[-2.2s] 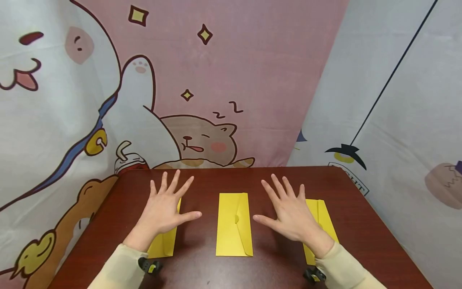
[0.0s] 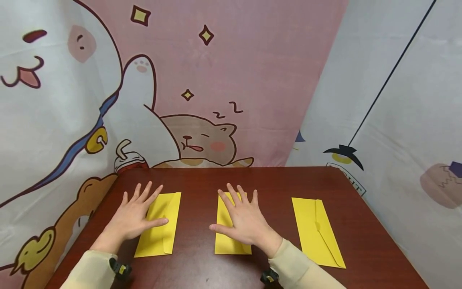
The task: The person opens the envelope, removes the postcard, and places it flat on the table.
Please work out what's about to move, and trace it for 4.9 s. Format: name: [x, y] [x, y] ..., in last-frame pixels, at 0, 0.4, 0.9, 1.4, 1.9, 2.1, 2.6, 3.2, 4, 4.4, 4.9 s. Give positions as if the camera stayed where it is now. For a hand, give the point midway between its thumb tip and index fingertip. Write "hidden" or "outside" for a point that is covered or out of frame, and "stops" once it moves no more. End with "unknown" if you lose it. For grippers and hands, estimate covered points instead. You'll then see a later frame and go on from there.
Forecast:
right hand: [220, 208] [212, 210] [199, 212] [189, 216] [174, 226] [169, 230] [162, 235] [162, 237] [165, 234] [172, 228] [181, 224]

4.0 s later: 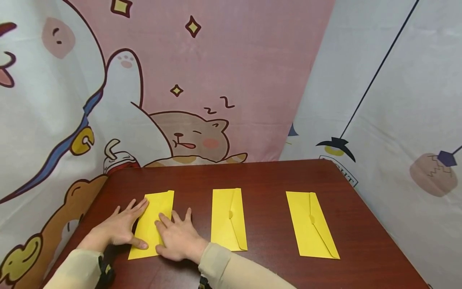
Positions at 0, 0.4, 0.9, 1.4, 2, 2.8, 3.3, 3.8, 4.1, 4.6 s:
right hand: [159, 235] [165, 228] [175, 223] [180, 225] [182, 226] [182, 227] [182, 227] [182, 225] [182, 225] [176, 227]

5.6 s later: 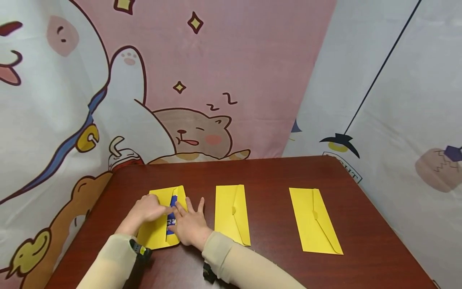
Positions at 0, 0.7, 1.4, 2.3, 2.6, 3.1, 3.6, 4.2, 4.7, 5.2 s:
blue postcard with white lettering: [172, 215] [173, 216] hidden hidden [178, 214] [178, 215] [177, 213] [177, 212] [178, 213] [181, 212]

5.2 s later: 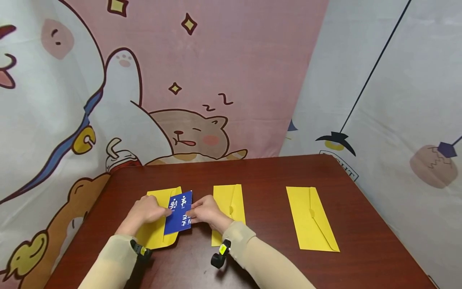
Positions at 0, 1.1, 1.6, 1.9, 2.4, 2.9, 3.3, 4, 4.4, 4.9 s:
blue postcard with white lettering: [178, 213] [191, 207] [193, 206] [197, 205] [197, 211] [193, 213] stops
left hand: [168, 211] [167, 212] [168, 213] [168, 213] [167, 213] [168, 212] [167, 213] [162, 202] [198, 201] [223, 208]
right hand: [192, 213] [206, 208] [210, 207] [213, 206] [211, 211] [207, 219] [205, 221] [217, 205] [225, 210] [228, 212]

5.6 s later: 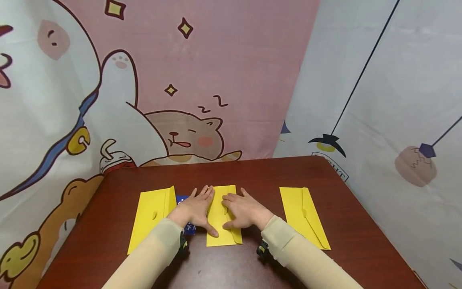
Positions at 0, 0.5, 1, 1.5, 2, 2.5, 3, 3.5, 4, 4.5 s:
right hand: [227, 215] [229, 214] [230, 213] [233, 210] [238, 208] [245, 208] unknown

